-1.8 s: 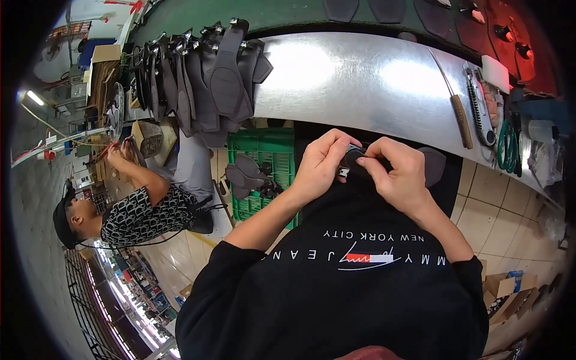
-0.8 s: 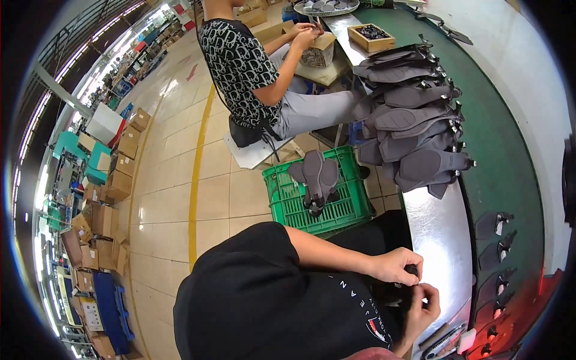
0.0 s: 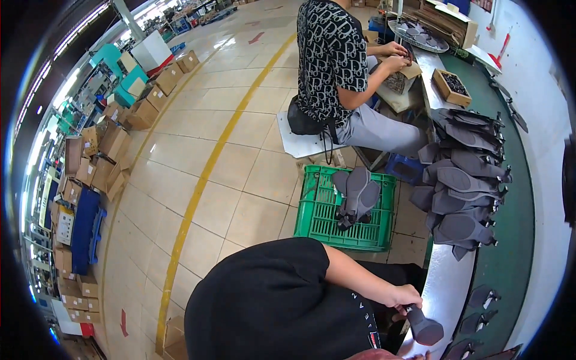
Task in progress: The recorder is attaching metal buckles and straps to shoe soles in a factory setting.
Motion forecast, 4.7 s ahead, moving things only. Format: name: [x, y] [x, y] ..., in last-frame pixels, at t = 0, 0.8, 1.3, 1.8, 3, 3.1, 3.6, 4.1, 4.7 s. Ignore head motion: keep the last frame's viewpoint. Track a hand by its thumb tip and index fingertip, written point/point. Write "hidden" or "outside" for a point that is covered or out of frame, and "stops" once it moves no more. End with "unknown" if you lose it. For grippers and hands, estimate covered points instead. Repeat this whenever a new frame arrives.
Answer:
dark shoe sole with attached heel: [423, 326] [445, 322] [425, 359] [426, 357] [441, 315] [441, 323] [454, 314] [459, 299] [457, 269]
wooden-handled metal awl: hidden [422, 323] [410, 348] [412, 337] [408, 339] [411, 332] [411, 348] outside outside
left hand: [421, 306]/[419, 307] [433, 298]/[429, 302] [450, 307]/[427, 329] [454, 295]/[430, 323] [445, 297]/[432, 313] [438, 307]/[428, 319] [424, 336]/[437, 329] [432, 314]/[439, 313] [492, 287]/[500, 278]
right hand: [418, 352]/[423, 351] [414, 327]/[420, 319] [410, 345]/[415, 335] [406, 337]/[410, 335] [402, 335]/[416, 331] [406, 334]/[425, 327] [412, 349]/[425, 338] outside/[428, 348] outside

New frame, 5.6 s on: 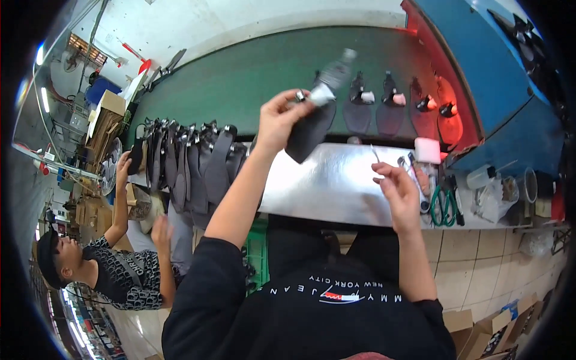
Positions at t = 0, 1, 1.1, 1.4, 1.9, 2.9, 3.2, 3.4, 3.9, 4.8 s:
dark shoe sole: [317, 117] [333, 227] [333, 227] [331, 226] [331, 228] [335, 237] [336, 235] [340, 239] [338, 244] [335, 242]
glossy black heel with metal tip: [313, 95] [299, 222] [299, 221] [304, 215] [303, 219] [313, 229] [317, 228] [319, 228] [320, 229] [309, 235]
left hand: [310, 109]/[308, 98] [288, 211]/[298, 205] [288, 210]/[299, 204] [296, 213]/[303, 197] [298, 220]/[305, 202] [303, 235]/[314, 217] [307, 233]/[320, 211] [309, 232]/[321, 211] [312, 232]/[322, 213] [302, 222]/[315, 214]
right hand: [381, 182]/[379, 171] [330, 240]/[331, 212] [331, 240]/[331, 213] [333, 237]/[331, 212] [331, 239]/[328, 214] [330, 243]/[328, 220] [333, 240]/[331, 221] [333, 240]/[331, 230] [329, 251]/[328, 238] [325, 241]/[330, 232]

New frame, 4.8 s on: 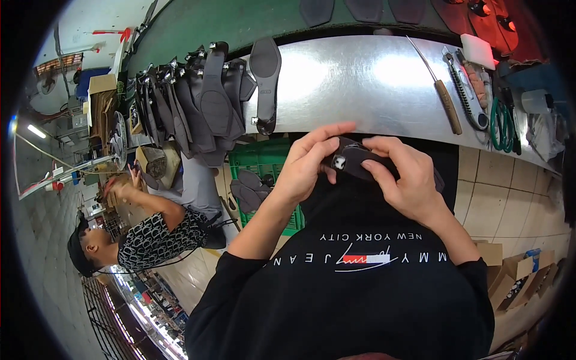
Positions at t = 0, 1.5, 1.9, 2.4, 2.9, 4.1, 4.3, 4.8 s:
wooden-handled metal awl: [438, 83] [417, 98] [367, 148] [354, 160] [354, 157] [373, 136] [413, 88] [430, 78]
dark shoe sole: [380, 166] [349, 85] [370, 81] [386, 115] [383, 129] [281, 62] [281, 72] [285, 76]
glossy black heel with metal tip: [345, 157] [320, 139] [335, 143] [324, 141] [312, 147] [292, 120] [282, 119] [282, 122]
left hand: [333, 140]/[349, 127] [312, 117]/[323, 116] [327, 114]/[337, 118] [287, 112]/[328, 120] [264, 116]/[321, 126] [247, 88]/[296, 84] [256, 95]/[271, 94] outside
right hand: [367, 165]/[373, 152] [414, 110]/[408, 89] [367, 149]/[360, 119] [353, 162]/[343, 140] [357, 160]/[350, 156] [380, 138]/[378, 134] [422, 104]/[417, 89] [434, 94]/[432, 71]

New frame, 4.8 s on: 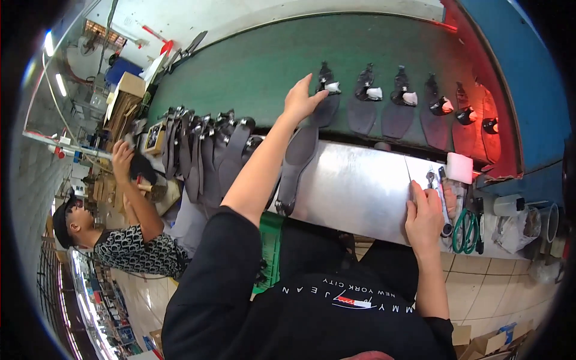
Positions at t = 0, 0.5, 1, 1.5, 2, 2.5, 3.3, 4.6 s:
wooden-handled metal awl: [413, 191] [414, 203] stops
dark shoe sole: [326, 103] [336, 98] [373, 239] [351, 243] [343, 256] [343, 257] [346, 261] [348, 262]
glossy black heel with metal tip: [328, 87] [333, 91] [349, 227] [313, 237] [311, 246] [312, 248] [322, 249] [326, 248]
left hand: [328, 93]/[315, 80] [333, 94]/[333, 84] [346, 203]/[354, 191] [312, 231]/[318, 209] [314, 240]/[320, 221] [315, 246]/[321, 227] [316, 251]/[326, 235] [322, 249]/[334, 228]
right hand: [413, 204]/[416, 186] [419, 207]/[423, 186] [401, 236]/[397, 201] [349, 259]/[361, 245] [347, 268]/[349, 242] [346, 269]/[345, 244] [342, 267]/[343, 246] [339, 270]/[337, 257]

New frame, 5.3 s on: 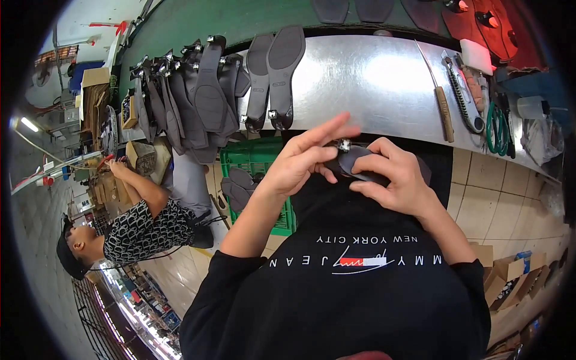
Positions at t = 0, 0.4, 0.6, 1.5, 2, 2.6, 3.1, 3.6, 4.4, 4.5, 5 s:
wooden-handled metal awl: [438, 89] [438, 89] [438, 89] [438, 89] [438, 89] [354, 163] [365, 150] [364, 152] [348, 154] [347, 154] [336, 180]
dark shoe sole: [378, 167] [379, 167] [380, 167] [380, 171] [327, 92] [356, 90] [365, 103] [377, 118] [264, 100] [281, 95] [296, 88]
glossy black heel with metal tip: [345, 155] [341, 165] [340, 166] [334, 169] [295, 147] [329, 152] [327, 151] [324, 152] [323, 148] [324, 148] [328, 147]
left hand: [335, 146]/[348, 121] [335, 137]/[348, 148] [338, 140]/[344, 152] [342, 163]/[342, 157] [290, 133]/[294, 121] [322, 119]/[335, 124] [305, 118]/[333, 125] [282, 118]/[329, 131] [287, 104]/[313, 124] [289, 103]/[312, 127] [297, 97]/[315, 124]
right hand: [363, 182]/[362, 166] [362, 170]/[372, 163] [357, 171]/[368, 168] [361, 170]/[366, 164] [425, 78]/[427, 59] [359, 165]/[349, 135] [367, 149]/[352, 139] [369, 145]/[357, 155] [362, 154]/[361, 152] [359, 154]/[359, 152] [344, 184]/[345, 182]

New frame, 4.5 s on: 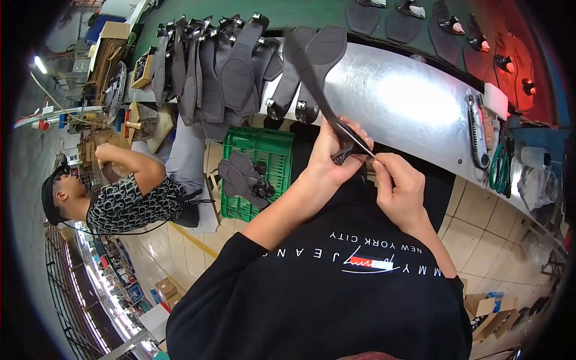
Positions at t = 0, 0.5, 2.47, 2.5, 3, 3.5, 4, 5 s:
wooden-handled metal awl: [376, 159] [357, 182] [392, 164] [396, 164] [391, 166] [391, 164] [438, 151] [445, 103]
dark shoe sole: [317, 90] [331, 87] [357, 93] [359, 91] [327, 93] [336, 90] [317, 77] [314, 72]
glossy black heel with metal tip: [346, 150] [349, 150] [395, 141] [399, 140] [397, 149] [391, 155] [321, 121] [309, 107]
left hand: [323, 100]/[340, 127] [330, 96]/[341, 126] [363, 105]/[379, 105] [367, 108]/[381, 106] [376, 141]/[372, 110] [369, 146]/[369, 115] [316, 101]/[307, 84] outside
right hand: [378, 164]/[379, 161] [357, 189]/[359, 187] [388, 167]/[386, 133] [395, 164]/[390, 132] [393, 163]/[389, 131] [390, 162]/[374, 146] [441, 143]/[423, 127] [445, 124]/[448, 100]

